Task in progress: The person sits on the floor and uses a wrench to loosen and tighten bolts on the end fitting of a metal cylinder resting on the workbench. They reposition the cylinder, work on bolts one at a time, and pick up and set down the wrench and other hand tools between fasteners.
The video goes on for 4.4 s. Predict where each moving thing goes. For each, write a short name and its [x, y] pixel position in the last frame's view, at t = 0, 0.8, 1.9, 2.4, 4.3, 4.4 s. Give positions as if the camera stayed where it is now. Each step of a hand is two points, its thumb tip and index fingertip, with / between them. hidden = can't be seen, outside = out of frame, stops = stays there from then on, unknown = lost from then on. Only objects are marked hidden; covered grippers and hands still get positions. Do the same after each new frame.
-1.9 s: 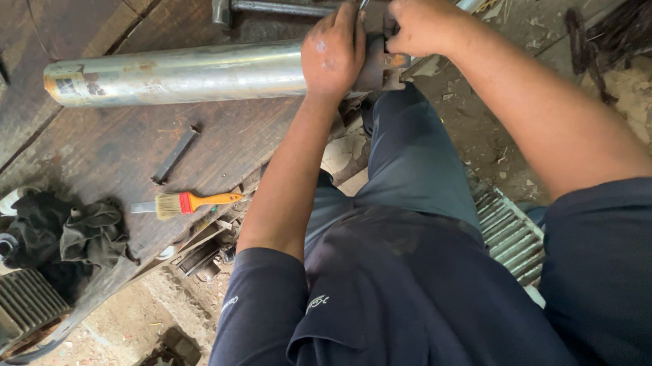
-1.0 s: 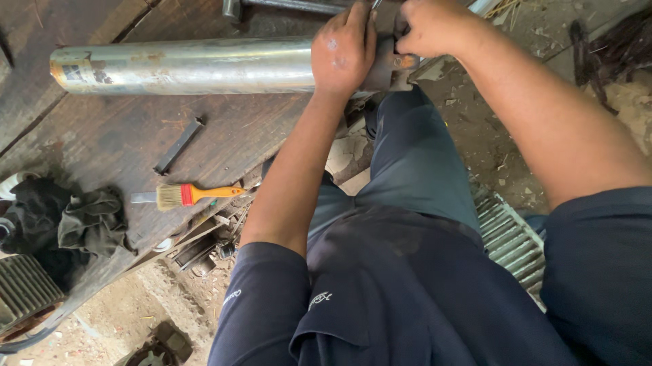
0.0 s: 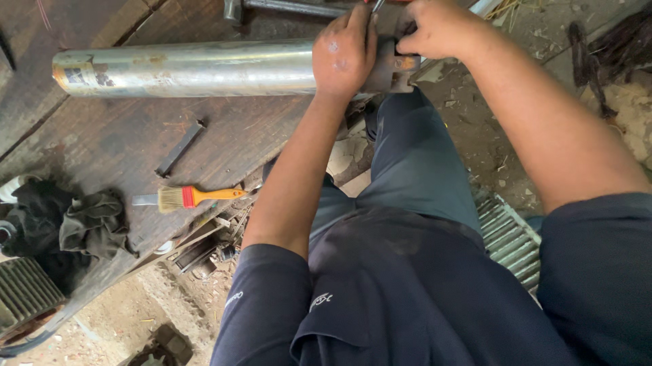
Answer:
long steel cylinder with rusty end fitting: [234, 68] [235, 68] [240, 66] [241, 67] [279, 24] [275, 25]
small silver open-ended wrench: [377, 7] [375, 10] [374, 8] [376, 5] [360, 29] [362, 25]
left hand: [373, 21]/[367, 13] [373, 21]/[367, 13] [371, 19]/[366, 12] [371, 18]/[365, 15] [357, 38]/[354, 37] [360, 36]/[354, 40]

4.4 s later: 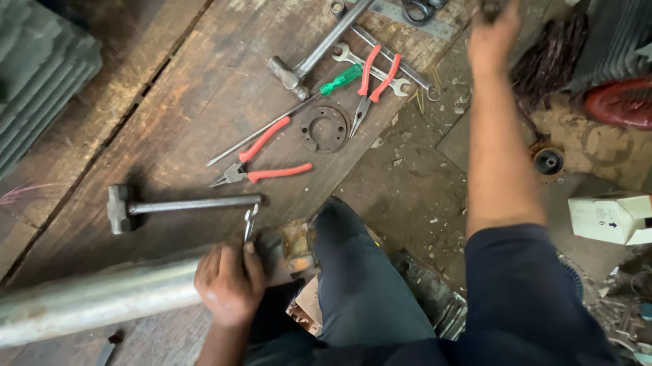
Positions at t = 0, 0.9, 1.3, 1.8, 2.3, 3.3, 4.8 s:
long steel cylinder with rusty end fitting: [138, 291] [138, 303] [143, 317] [139, 322] [140, 321] [130, 353] [132, 349]
small silver open-ended wrench: [249, 230] [324, 206] [325, 240] [324, 249] [320, 230] [383, 272] [418, 330]
left hand: [248, 243]/[243, 249] [272, 291]/[236, 263] [142, 305]/[98, 303] [147, 308]/[104, 302] [192, 296]/[138, 288] [294, 306]/[264, 261] [293, 303]/[261, 263]
right hand: outside [309, 205]/[312, 198] [320, 249]/[320, 237] [316, 256]/[317, 248] [319, 242]/[314, 229] [359, 272]/[359, 262] [397, 331]/[413, 335]

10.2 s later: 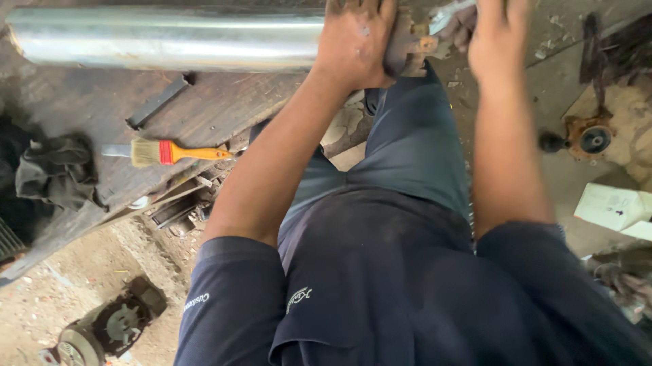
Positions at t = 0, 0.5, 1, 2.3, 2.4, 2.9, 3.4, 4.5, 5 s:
small silver open-ended wrench: [453, 11] hidden hidden hidden [422, 53] [433, 1] [420, 4] [450, 8] [464, 10]
left hand: [389, 82]/outside [389, 80]/[382, 21] [387, 82]/[384, 18] [388, 78]/[384, 14] [387, 80]/[385, 14] [387, 81]/[383, 15] [390, 79]/[385, 12] [386, 80]/[383, 19] [387, 82]/[383, 20]

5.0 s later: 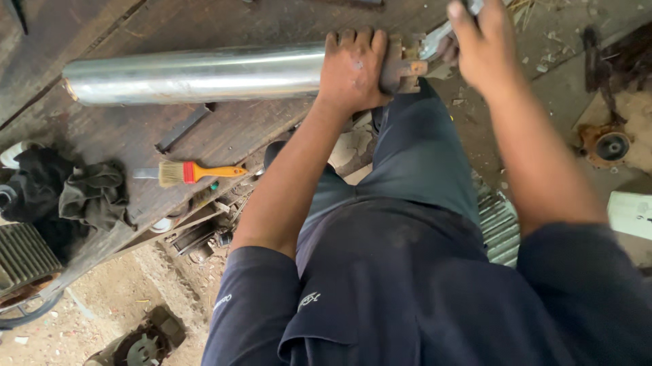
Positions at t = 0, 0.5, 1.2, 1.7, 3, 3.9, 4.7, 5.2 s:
small silver open-ended wrench: [448, 28] [403, 27] [417, 29] [409, 69] [412, 55] [404, 25] [404, 18] [433, 80]
right hand: [451, 10]/[449, 21] [392, 15]/[402, 11] [416, 11]/[419, 14] [398, 69]/[404, 54] [401, 57]/[418, 46] [403, 10]/[407, 17] outside/[404, 18] [430, 76]/[435, 68]

